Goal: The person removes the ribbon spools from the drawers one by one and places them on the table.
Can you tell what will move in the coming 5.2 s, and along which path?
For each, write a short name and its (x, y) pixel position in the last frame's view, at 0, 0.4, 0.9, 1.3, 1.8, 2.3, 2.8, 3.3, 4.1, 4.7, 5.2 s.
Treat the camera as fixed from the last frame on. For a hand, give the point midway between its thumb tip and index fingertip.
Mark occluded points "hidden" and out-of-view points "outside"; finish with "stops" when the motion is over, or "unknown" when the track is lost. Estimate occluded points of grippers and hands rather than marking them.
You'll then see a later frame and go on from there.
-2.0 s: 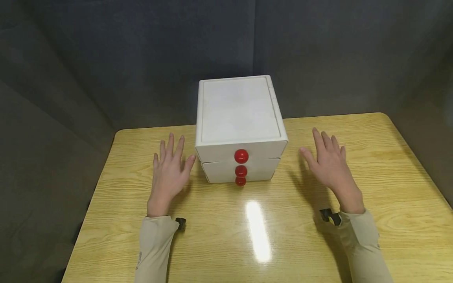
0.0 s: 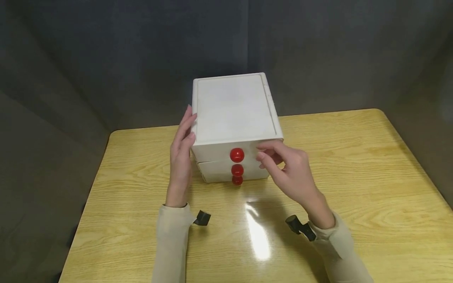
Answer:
white top drawer with red knob: (237, 150) (237, 150) (237, 150) (237, 150) (237, 151) (236, 153) (237, 157) (238, 161) (239, 168) (240, 173) (240, 179)
right hand: (257, 153) (247, 155) (238, 156) (237, 155) (237, 154) (237, 158) (239, 164) (236, 179) (239, 197) (240, 209) (242, 222)

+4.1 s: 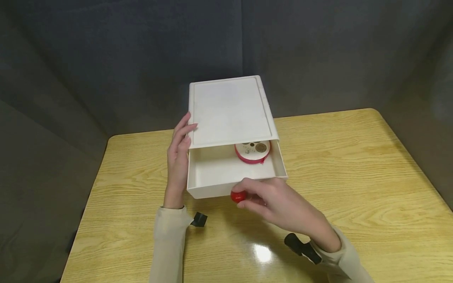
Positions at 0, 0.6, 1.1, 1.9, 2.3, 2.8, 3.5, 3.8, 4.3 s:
white top drawer with red knob: (236, 170) (237, 175) (237, 181) (236, 187) stops
pink ribbon spool: (253, 149) (253, 149) (253, 149) (253, 149) (253, 149) (253, 149) (253, 174) (253, 176) (233, 174)
right hand: (236, 198) (238, 210) (239, 223) (239, 249) (241, 251) (248, 191) (244, 177) (245, 180) (237, 178)

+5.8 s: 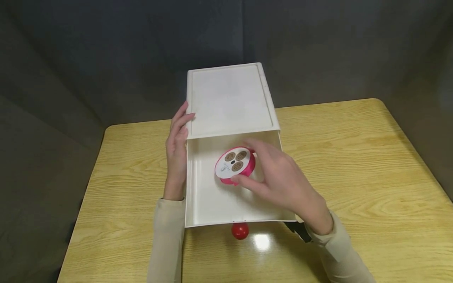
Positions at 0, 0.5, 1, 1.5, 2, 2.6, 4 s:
pink ribbon spool: (235, 165) (234, 167) (236, 172) (237, 173) (236, 175) (240, 157) (290, 128)
right hand: (240, 160) (237, 165) (238, 167) (237, 174) (235, 176) (243, 158) (284, 138)

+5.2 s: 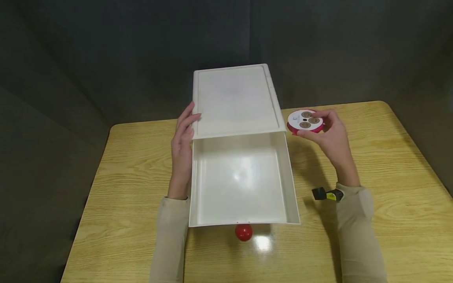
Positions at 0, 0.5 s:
pink ribbon spool: (306, 122) (302, 140)
right hand: (301, 124) (296, 143)

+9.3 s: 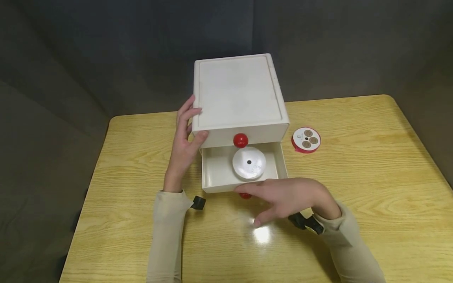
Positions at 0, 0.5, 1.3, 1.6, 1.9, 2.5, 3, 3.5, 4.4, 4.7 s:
white middle drawer with red knob: (244, 167) (245, 172) (247, 180) (247, 184) (247, 186) (247, 194) (250, 193) (254, 188) (245, 177) (245, 177)
white ribbon spool: (249, 164) (249, 164) (249, 164) (249, 164) (249, 164) (249, 164) (249, 164) (249, 164) (249, 164) (251, 179)
right hand: (243, 203) (245, 221) (251, 244) (252, 253) (252, 255) (265, 258) (262, 259) (271, 237) (254, 180) (251, 177)

